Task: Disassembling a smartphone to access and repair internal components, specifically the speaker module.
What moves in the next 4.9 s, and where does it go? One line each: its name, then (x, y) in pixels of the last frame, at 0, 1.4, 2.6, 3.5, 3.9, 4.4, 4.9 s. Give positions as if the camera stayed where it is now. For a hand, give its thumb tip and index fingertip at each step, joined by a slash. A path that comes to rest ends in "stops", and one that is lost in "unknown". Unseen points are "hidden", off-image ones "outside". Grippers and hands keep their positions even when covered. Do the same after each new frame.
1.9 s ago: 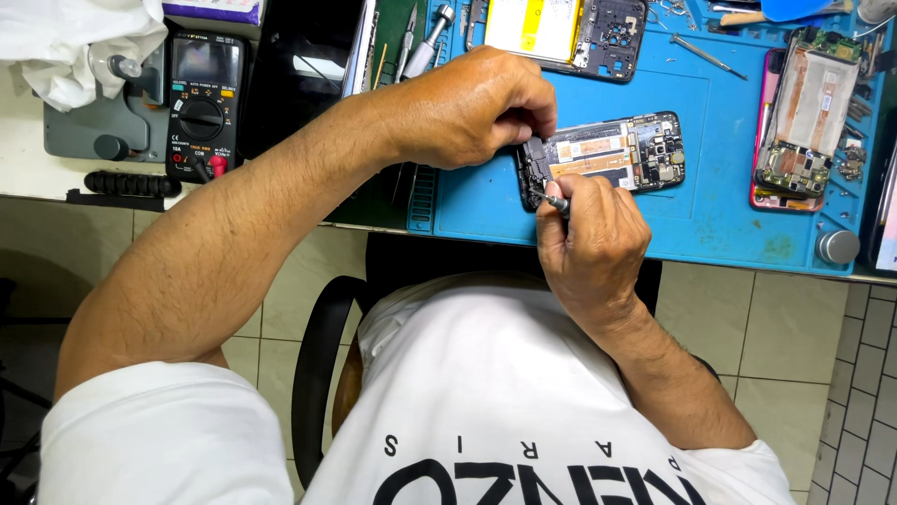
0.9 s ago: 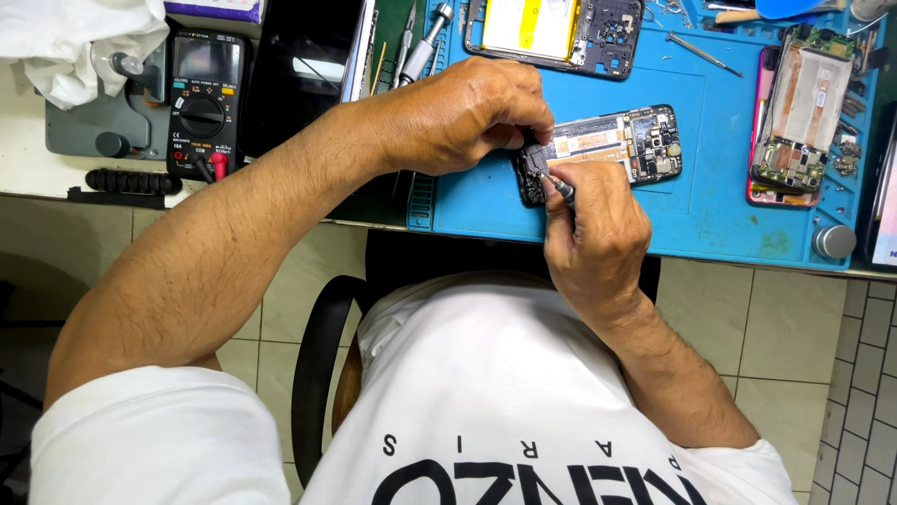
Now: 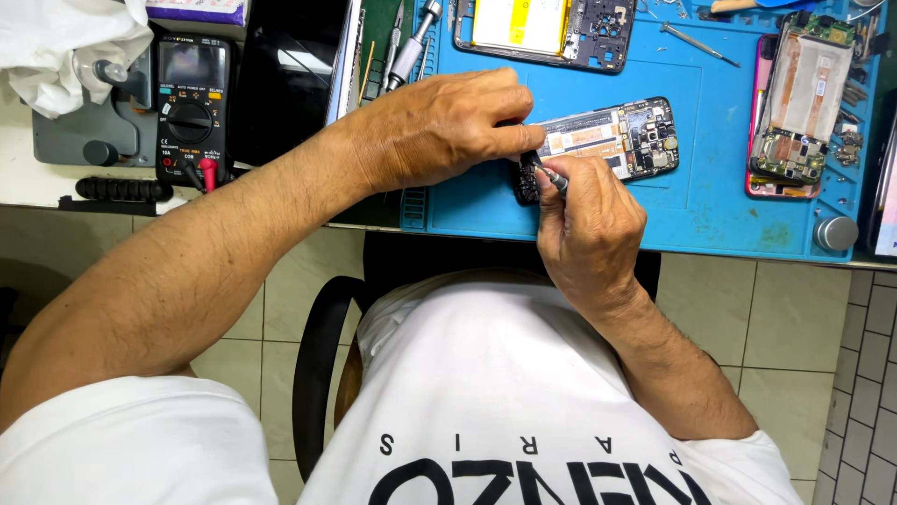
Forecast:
opened smartphone chassis with copper flex cables: (596, 149) (605, 150) (604, 149) (617, 147) (620, 147) (619, 146) (627, 154)
gray precision screwdriver: (552, 175) (552, 240) (656, 196) (780, 199) (800, 201) (797, 196) (807, 194)
black speaker module: (528, 161) (535, 163) (544, 92) (739, 51) (722, 47) (715, 45) (728, 64)
left hand: (518, 131)/(524, 139) (523, 146)/(536, 136) (534, 102)/(547, 106) (736, 52)/(713, 77) (734, 29)/(722, 62) (731, 31)/(712, 66) (717, 66)/(699, 68)
right hand: (544, 174)/(551, 167) (512, 213)/(528, 174) (592, 162)/(591, 142) (661, 166)/(656, 161) (663, 169)/(657, 164) (661, 169)/(653, 164) (668, 170)/(654, 169)

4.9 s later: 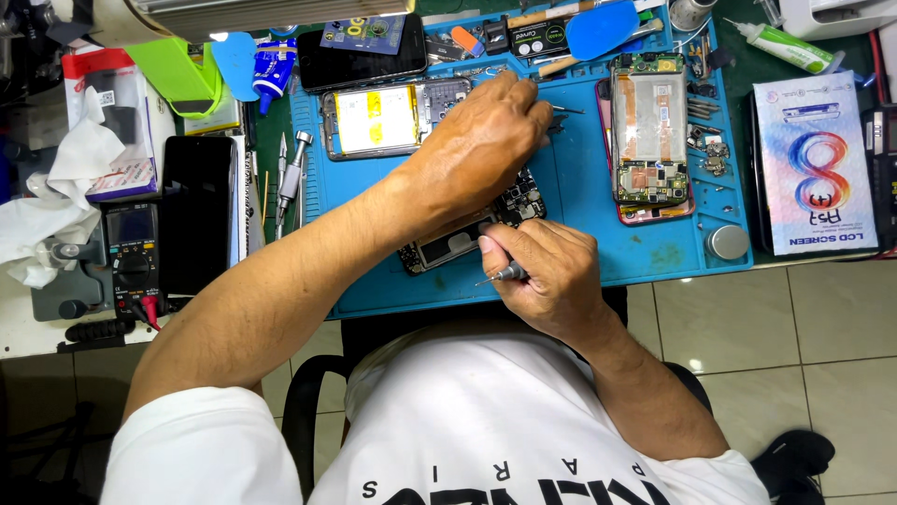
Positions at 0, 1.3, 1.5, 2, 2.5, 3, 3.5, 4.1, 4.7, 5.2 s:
opened smartphone chassis with copper flex cables: (472, 224) (452, 215) (452, 215) (452, 215) (452, 215) (452, 215) (450, 209) (461, 201) (454, 207) (456, 209)
gray precision screwdriver: (509, 274) (582, 229) (580, 238) (573, 240) (591, 224) stops
black speaker module: (552, 123) (534, 128) stops
left hand: (540, 129)/(527, 133) (358, 267)/(364, 247) (357, 265)/(369, 247) (343, 257)/(369, 244) (371, 273)/(379, 254) (354, 264)/(349, 245) (392, 272)/(354, 220) (378, 270)/(351, 215) (396, 276)/(349, 218) (383, 268)/(359, 222)
right hand: (489, 239)/(487, 237) (573, 232)/(581, 206) (577, 241)/(582, 213) (566, 240)/(576, 206) (481, 241)/(464, 234) (433, 248)/(431, 243) (399, 237)/(400, 243) (413, 237)/(424, 238) stops

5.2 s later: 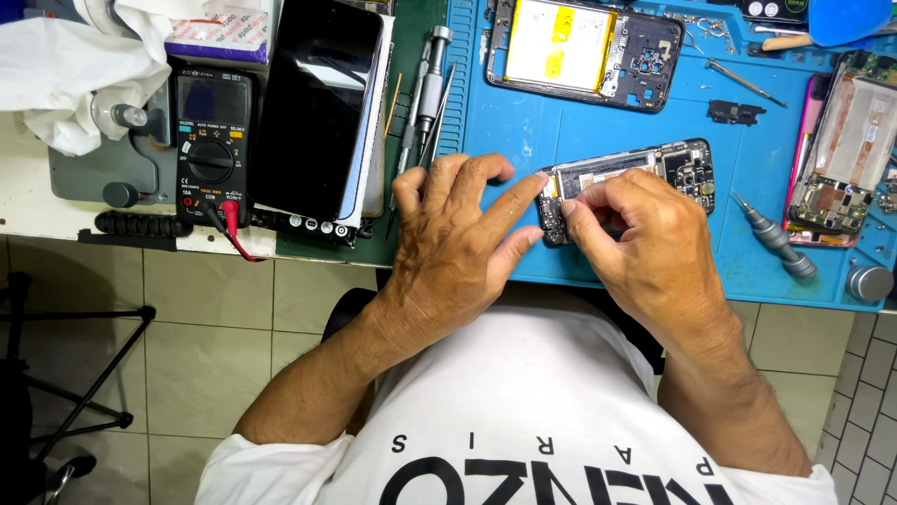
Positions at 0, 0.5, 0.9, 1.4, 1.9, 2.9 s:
small black rectangular frame piece: hidden hidden hidden hidden (563, 193) (552, 159)
left hand: (535, 236)/(540, 179) (529, 200)/(545, 202) (550, 201)/(556, 198) (559, 214)/(566, 213) (549, 218)/(573, 158) (551, 183)/(552, 140)
right hand: (573, 203)/(586, 216) (576, 206)/(583, 209) (575, 207)/(586, 211) (590, 217)/(583, 213) (575, 227)/(581, 227) (599, 208)/(587, 203)

